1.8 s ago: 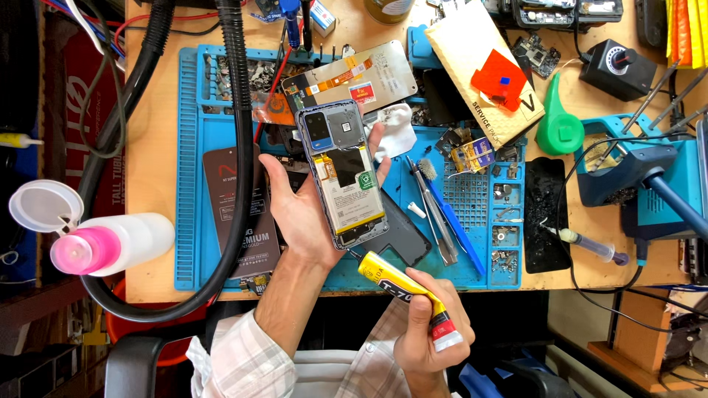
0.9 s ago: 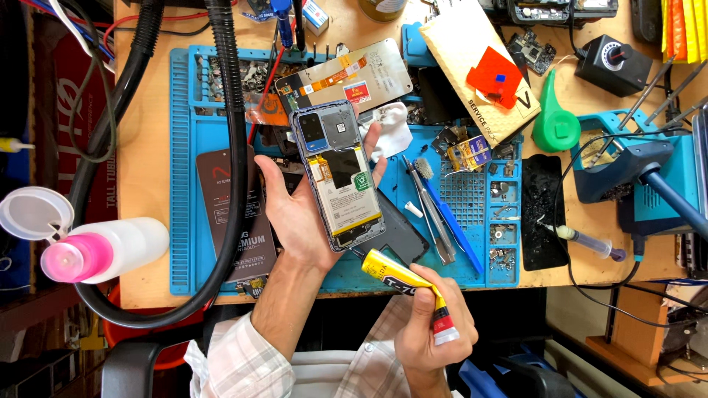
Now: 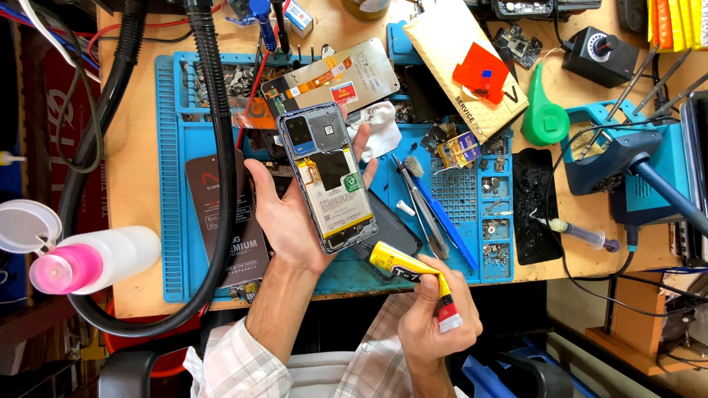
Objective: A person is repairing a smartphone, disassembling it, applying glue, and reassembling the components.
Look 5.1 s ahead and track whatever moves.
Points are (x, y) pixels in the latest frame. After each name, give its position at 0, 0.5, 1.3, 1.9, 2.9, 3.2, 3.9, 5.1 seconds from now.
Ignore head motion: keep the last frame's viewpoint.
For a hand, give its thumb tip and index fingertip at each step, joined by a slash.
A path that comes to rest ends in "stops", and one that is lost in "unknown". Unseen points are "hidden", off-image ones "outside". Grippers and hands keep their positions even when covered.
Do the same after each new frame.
opened smartphone with exposed battery: (326, 179) (327, 178) (328, 180) (329, 180) (330, 180) (330, 181) (381, 269) (356, 225)
yellow T-7000 glue tube: (415, 275) (416, 272) (432, 268) (432, 268) (438, 267) (438, 264) (480, 153) (505, 192)
left hand: (244, 160)/(329, 114) (244, 159)/(326, 112) (244, 160)/(331, 115) (246, 160)/(335, 113) (248, 159)/(331, 111) (248, 159)/(334, 111) (304, 195)/(429, 214) (278, 192)/(385, 179)
right hand: (430, 277)/(426, 259) (431, 276)/(429, 258) (445, 271)/(441, 258) (447, 270)/(442, 259) (454, 269)/(450, 258) (456, 265)/(450, 255) (491, 154)/(474, 144) (517, 209)/(511, 195)

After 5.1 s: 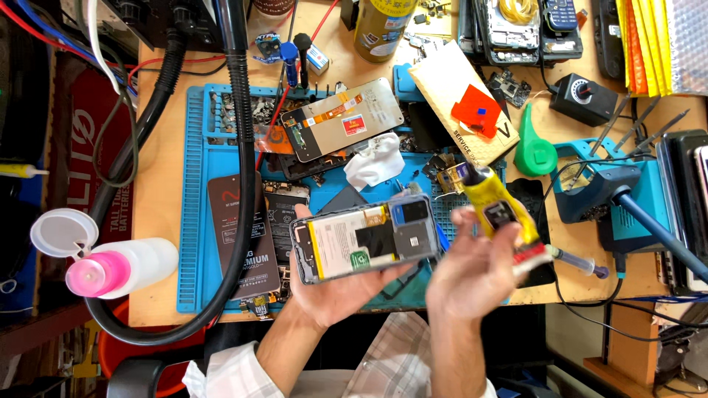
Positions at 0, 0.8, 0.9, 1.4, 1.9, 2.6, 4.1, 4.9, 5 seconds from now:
opened smartphone with exposed battery: (365, 239) (342, 224) stops
yellow T-7000 glue tube: (500, 212) (470, 275) (461, 272) (464, 270) (459, 271) (452, 272) (422, 280) (403, 285) (399, 286)
left hand: (296, 206)/(393, 197) (298, 205)/(353, 183) (299, 205)/(350, 184) (300, 204)/(349, 185) (296, 208)/(346, 184) (300, 204)/(350, 183) (305, 200)/(347, 186) (295, 208)/(335, 191) (296, 208)/(336, 191)
right hand: (511, 227)/(506, 216) (479, 273)/(479, 262) (472, 272)/(475, 260) (478, 270)/(477, 258) (472, 271)/(475, 260) (464, 274)/(469, 262) (434, 281)/(433, 268) (412, 288)/(412, 275) (410, 288)/(408, 276)

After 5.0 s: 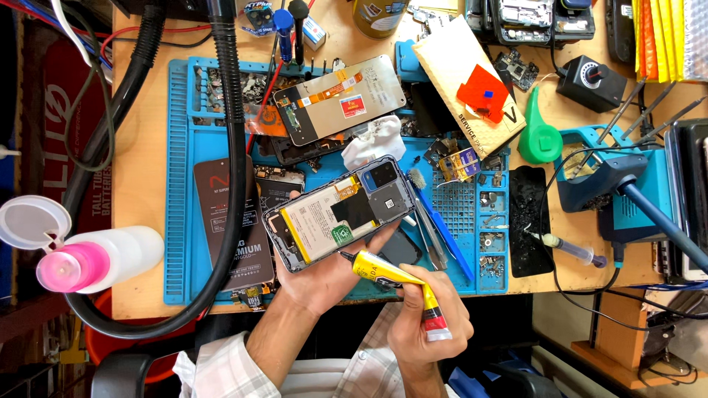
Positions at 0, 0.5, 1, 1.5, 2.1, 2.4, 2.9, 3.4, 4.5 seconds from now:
opened smartphone with exposed battery: (338, 213) (338, 214) (339, 214) (337, 216) (340, 216) (339, 217) (348, 219) (352, 223) (349, 224)
yellow T-7000 glue tube: (400, 281) (388, 286) (372, 290) (361, 295) (358, 293) (363, 296) (363, 268) (344, 260) (489, 213)
left hand: (290, 198)/(334, 180) (296, 196)/(344, 172) (292, 193)/(344, 178) (295, 194)/(347, 175) (295, 195)/(350, 181) (294, 196)/(349, 181) (303, 196)/(366, 188) (287, 244)/(315, 205) (307, 196)/(373, 182)
right hand: (412, 284)/(410, 270) (398, 288)/(398, 274) (384, 294)/(385, 280) (371, 301)/(372, 287) (366, 300)/(369, 284) (375, 301)/(376, 286) (374, 272)/(374, 256) (354, 261)/(353, 245) (500, 207)/(497, 201)

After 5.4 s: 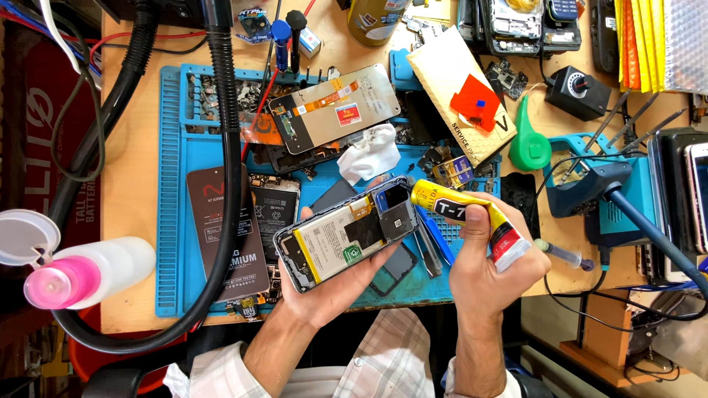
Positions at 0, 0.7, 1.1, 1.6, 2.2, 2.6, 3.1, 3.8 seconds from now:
opened smartphone with exposed battery: (345, 233) (346, 235) (347, 234) (343, 231) (340, 228) (339, 228) (337, 228) (300, 263)
yellow T-7000 glue tube: (465, 212) (452, 214) (473, 209) (488, 229) (478, 263) (474, 264) (504, 251) (464, 240)
left hand: (304, 204)/(373, 185) (306, 205)/(377, 185) (306, 204)/(375, 187) (302, 205)/(360, 192) (293, 209)/(348, 187) (296, 206)/(352, 183) (290, 207)/(351, 186) (239, 238)/(316, 208)
right hand: (476, 205)/(474, 200) (464, 209)/(460, 202) (486, 202)/(484, 196) (501, 222)/(497, 219) (490, 258)/(487, 254) (487, 260)/(484, 255) (537, 269)/(515, 248) (438, 255)/(465, 203)

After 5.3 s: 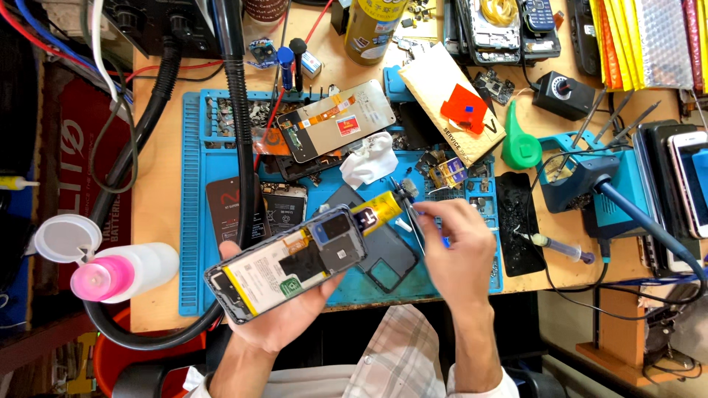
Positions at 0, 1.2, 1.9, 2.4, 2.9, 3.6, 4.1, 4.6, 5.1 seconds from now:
opened smartphone with exposed battery: (285, 263) (294, 262) (299, 264) (300, 264) (306, 272) (305, 274) (298, 261) (317, 266) (338, 270)
yellow T-7000 glue tube: (367, 218) (389, 213) (401, 219) (401, 219) (412, 229) (422, 189) (419, 169) (412, 168) (412, 168)
small white glue cap: (404, 224) (430, 191) (428, 193) (428, 193) (422, 217) (474, 188) (448, 208) stops
left hand: (224, 241)/(314, 215) (232, 239)/(322, 215) (239, 240)/(324, 218) (241, 242)/(321, 217) (245, 244)/(338, 230) (241, 251)/(321, 235) (235, 242)/(316, 215) (252, 247)/(345, 224) (255, 255)/(362, 225)
right hand: (422, 215)/(414, 207) (445, 179)/(432, 190) (441, 180)/(433, 193) (440, 181)/(433, 193) (424, 207)/(425, 221) (477, 176)/(475, 182) (447, 201)/(450, 200) (372, 246)/(390, 204) (369, 235)/(377, 174)

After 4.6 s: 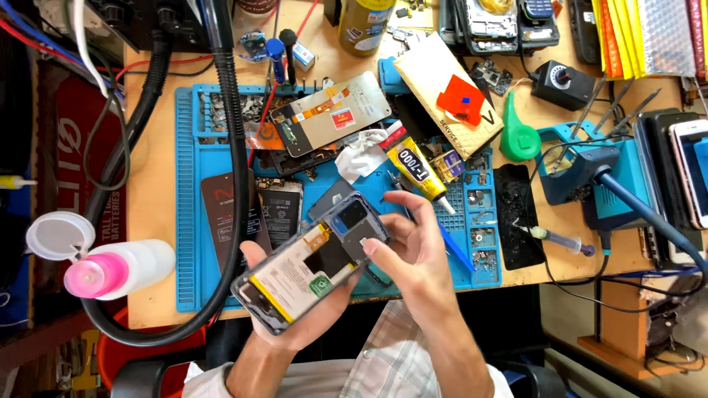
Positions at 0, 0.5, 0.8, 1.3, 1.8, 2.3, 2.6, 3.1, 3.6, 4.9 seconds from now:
opened smartphone with exposed battery: (311, 262) (331, 266) (294, 246) (271, 245) (272, 249) (299, 254) (320, 270) (303, 259) (310, 250) (312, 242)
phone back cover, blue outside and grey inside: (335, 201) (335, 201) (365, 228) (384, 216) (373, 214) (447, 197) (411, 192) (409, 224) (403, 236) (308, 237)
left hand: (244, 244)/(338, 219) (247, 252)/(356, 221) (204, 249)/(313, 197) (183, 250)/(285, 192) (185, 253)/(286, 196) (217, 243)/(318, 199) (240, 257)/(343, 232) (227, 238)/(329, 221) (247, 227)/(337, 215) (249, 230)/(332, 184)
right hand: (366, 242)/(385, 199) (361, 230)/(370, 168) (379, 258)/(393, 222) (422, 244)/(416, 230) (405, 242)/(389, 220) (433, 225)/(444, 195) (413, 213)/(399, 215) (474, 224)/(457, 209) (450, 246)/(410, 225) (315, 285)/(338, 228)

